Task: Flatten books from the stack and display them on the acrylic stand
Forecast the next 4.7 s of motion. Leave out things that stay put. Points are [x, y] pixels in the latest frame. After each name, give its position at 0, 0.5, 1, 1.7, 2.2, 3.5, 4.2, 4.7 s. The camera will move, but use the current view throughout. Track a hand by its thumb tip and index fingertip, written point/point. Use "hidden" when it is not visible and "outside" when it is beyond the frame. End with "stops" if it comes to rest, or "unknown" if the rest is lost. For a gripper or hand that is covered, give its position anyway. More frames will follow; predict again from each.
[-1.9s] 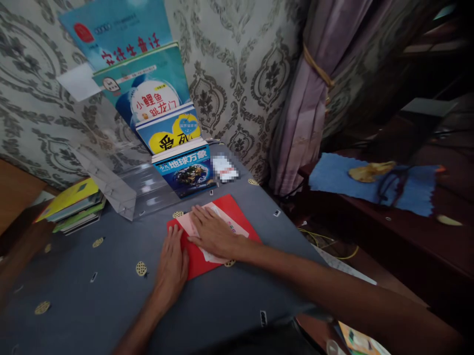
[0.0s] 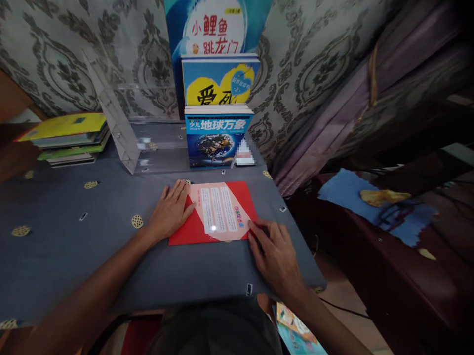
red picture puzzle book: [215, 211] [218, 219] [224, 221] stops
left hand: [192, 203]/[189, 184] [191, 207]/[184, 211] [205, 226]/[203, 230] [201, 197]/[204, 187] [201, 198]/[203, 188] [200, 198]/[202, 187] [179, 188]/[191, 183] [186, 192]/[192, 186]
right hand: [251, 233]/[246, 221] [249, 222]/[247, 213] [238, 198]/[235, 189] [219, 197]/[219, 183] [226, 204]/[225, 185] [209, 265]/[202, 232] [207, 198]/[203, 191] [198, 189]/[198, 183]

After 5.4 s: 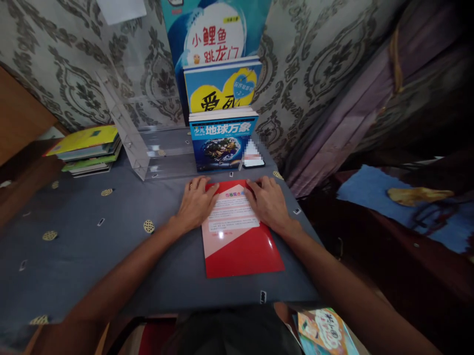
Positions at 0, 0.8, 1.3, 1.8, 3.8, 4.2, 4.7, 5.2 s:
red picture puzzle book: [236, 225] [233, 223] [233, 225] [234, 225] [184, 227] [225, 221] [232, 226] [232, 225]
left hand: [216, 193]/[217, 185] [192, 195]/[201, 187] [190, 195]/[201, 187] [204, 191]/[210, 185] [160, 239]/[164, 217] [191, 231]/[189, 212] [199, 206]/[202, 202] [198, 202]/[202, 196]
right hand: [245, 189]/[246, 181] [206, 221]/[196, 216] [213, 282]/[199, 271] [259, 262]/[242, 249] [190, 308]/[171, 281] [253, 218]/[249, 201] [245, 217]/[233, 210] [200, 201]/[196, 186]

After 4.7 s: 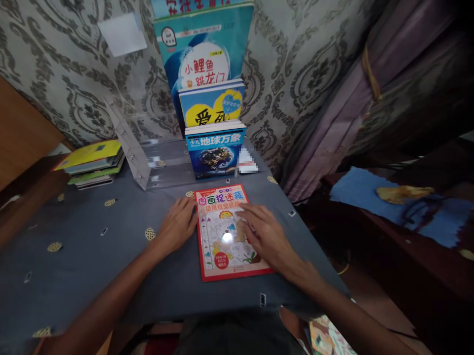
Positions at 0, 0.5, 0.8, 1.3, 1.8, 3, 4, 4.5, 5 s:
left hand: [197, 212]/[200, 209] [197, 208]/[201, 203] [199, 207]/[202, 200] [226, 205]/[229, 196] [258, 271]/[274, 267] [205, 212]/[208, 200] [203, 211]/[201, 198] stops
right hand: [241, 221]/[230, 214] [199, 207]/[195, 194] [237, 194]/[229, 187] [243, 188]/[234, 184] [242, 191]/[234, 184] [221, 285]/[205, 279] [253, 233]/[241, 224] [227, 205]/[223, 195] [240, 195]/[231, 188]

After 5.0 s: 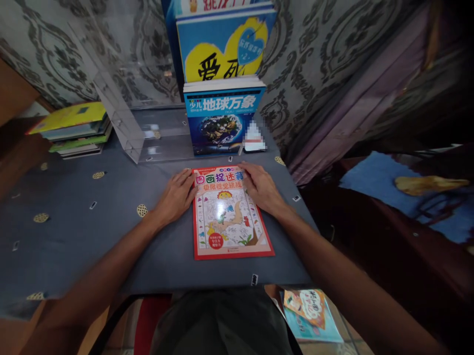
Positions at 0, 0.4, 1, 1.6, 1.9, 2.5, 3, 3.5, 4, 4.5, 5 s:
red picture puzzle book: [227, 210] [227, 210] [226, 209] [224, 207] [225, 209] [207, 218] [192, 219] [201, 214] stops
left hand: [197, 188]/[198, 176] [195, 178]/[192, 165] [199, 178]/[203, 173] [196, 177]/[199, 170] [198, 189]/[201, 175] [219, 192]/[219, 181] [219, 200]/[220, 185] [212, 198]/[221, 187] stops
right hand: [243, 175]/[233, 166] [240, 177]/[232, 168] [240, 169]/[230, 170] [245, 170]/[238, 172] [253, 170]/[244, 167] [236, 187]/[229, 183] [231, 190]/[230, 179] [222, 216]/[219, 202] [205, 263]/[187, 268] [195, 261]/[197, 267] [198, 262]/[198, 265]

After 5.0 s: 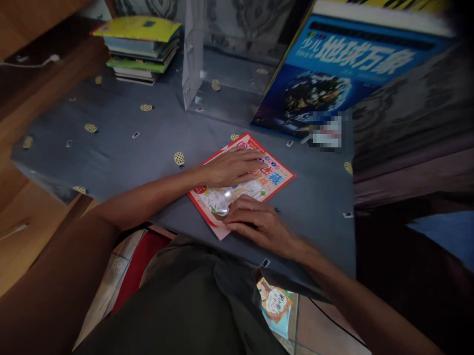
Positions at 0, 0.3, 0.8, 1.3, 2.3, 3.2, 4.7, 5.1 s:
red picture puzzle book: [238, 181] [234, 184] [224, 178] [226, 179] [258, 200] [259, 196] [269, 181] [250, 161]
left hand: [254, 176]/[266, 168] [256, 176]/[266, 167] [248, 169]/[253, 164] [248, 170]/[254, 162] [251, 161]/[241, 161] [254, 157]/[250, 155] [255, 150]/[254, 157] [230, 105]/[234, 128]
right hand: [228, 223]/[222, 226] [268, 185]/[258, 176] [272, 216]/[261, 205] [279, 205]/[266, 206] [305, 186]/[292, 178] [264, 176]/[279, 158] unknown

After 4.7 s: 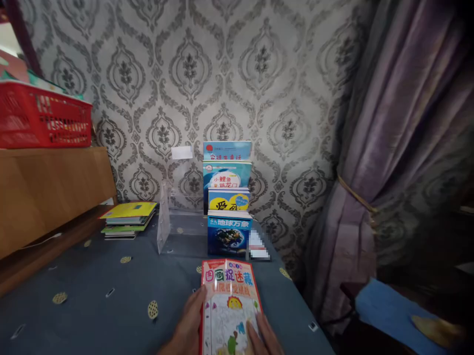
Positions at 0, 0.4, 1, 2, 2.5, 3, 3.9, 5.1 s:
red picture puzzle book: [231, 311] [207, 294] [194, 285] [165, 180] [165, 150] [170, 158] [182, 160] [182, 168]
left hand: [211, 282]/[214, 288] [186, 257]/[192, 267] [170, 262]/[179, 271] [144, 187]/[147, 174] [149, 160]/[150, 148] [155, 166]/[156, 156] [169, 160]/[169, 156] unknown

